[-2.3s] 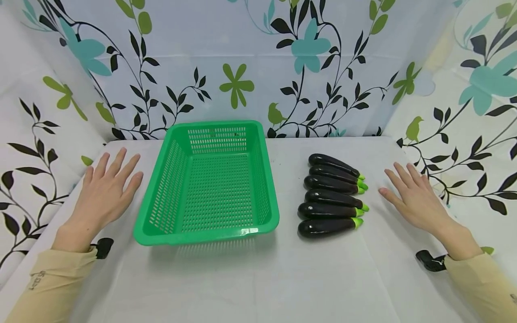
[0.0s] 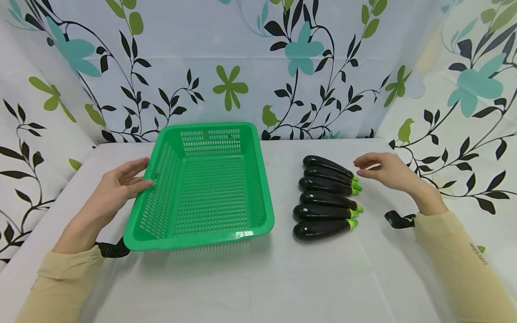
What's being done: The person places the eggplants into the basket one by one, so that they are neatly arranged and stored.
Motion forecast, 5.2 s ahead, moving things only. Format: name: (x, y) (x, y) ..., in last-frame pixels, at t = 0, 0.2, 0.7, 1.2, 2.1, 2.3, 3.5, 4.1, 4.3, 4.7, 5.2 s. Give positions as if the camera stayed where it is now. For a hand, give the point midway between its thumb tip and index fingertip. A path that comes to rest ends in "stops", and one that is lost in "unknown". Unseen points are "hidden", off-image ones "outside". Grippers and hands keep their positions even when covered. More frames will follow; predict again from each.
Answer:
dark purple eggplant: (328, 164) (328, 164) (328, 164) (327, 165) (328, 163) (328, 162) (332, 154) (318, 134) (308, 132) (287, 129) (258, 127)
right hand: (350, 170) (348, 168) (345, 172) (345, 173) (346, 170) (348, 167) (354, 157) (342, 140) (333, 136) (313, 131) (284, 125)

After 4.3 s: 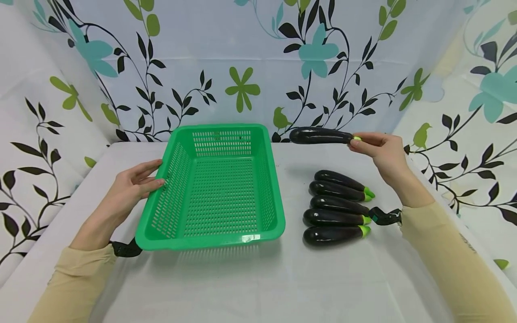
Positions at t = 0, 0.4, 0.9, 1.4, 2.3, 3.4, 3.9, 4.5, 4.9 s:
dark purple eggplant: (322, 135) (299, 132) (270, 129) (240, 121) (213, 129) (211, 149) (213, 157) (214, 158) (213, 163)
right hand: (347, 140) (326, 134) (297, 127) (267, 117) (236, 125) (237, 142) (239, 145) stops

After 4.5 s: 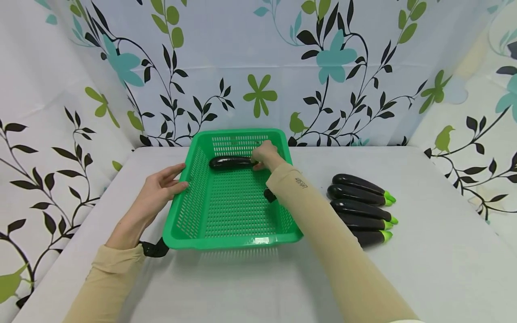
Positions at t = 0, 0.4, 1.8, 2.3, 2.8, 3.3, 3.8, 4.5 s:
right hand: (255, 150) (255, 150) (251, 148) (238, 148) (246, 134) (290, 135) (327, 151) (360, 164)

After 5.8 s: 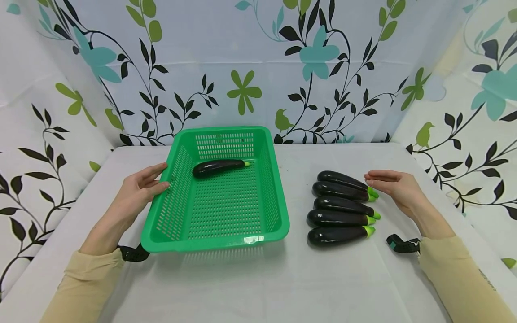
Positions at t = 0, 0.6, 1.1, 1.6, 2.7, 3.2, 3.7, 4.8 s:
dark purple eggplant: (343, 180) (343, 180) (343, 179) (343, 179) (344, 178) (346, 177) (348, 170) (333, 154)
right hand: (363, 176) (363, 182) (362, 185) (362, 185) (362, 183) (364, 179) (365, 171) (349, 152)

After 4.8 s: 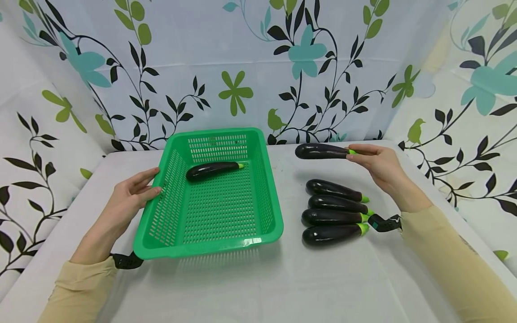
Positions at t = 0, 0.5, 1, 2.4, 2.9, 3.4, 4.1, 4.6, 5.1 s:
dark purple eggplant: (322, 152) (295, 142) (263, 144) (200, 144) (198, 159) (202, 167) (205, 178) (208, 176) (210, 174)
right hand: (342, 150) (317, 140) (285, 139) (222, 138) (219, 152) (224, 160) (224, 168) stops

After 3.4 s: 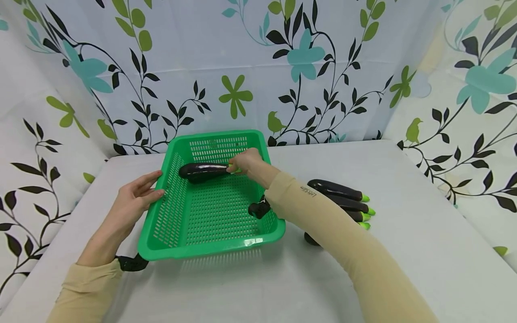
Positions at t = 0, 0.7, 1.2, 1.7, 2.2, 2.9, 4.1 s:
dark purple eggplant: (204, 170) (208, 180) (210, 179) (213, 176) (214, 181) stops
right hand: (226, 163) (226, 171) (227, 173) (228, 174) (227, 171) (222, 162) (267, 133)

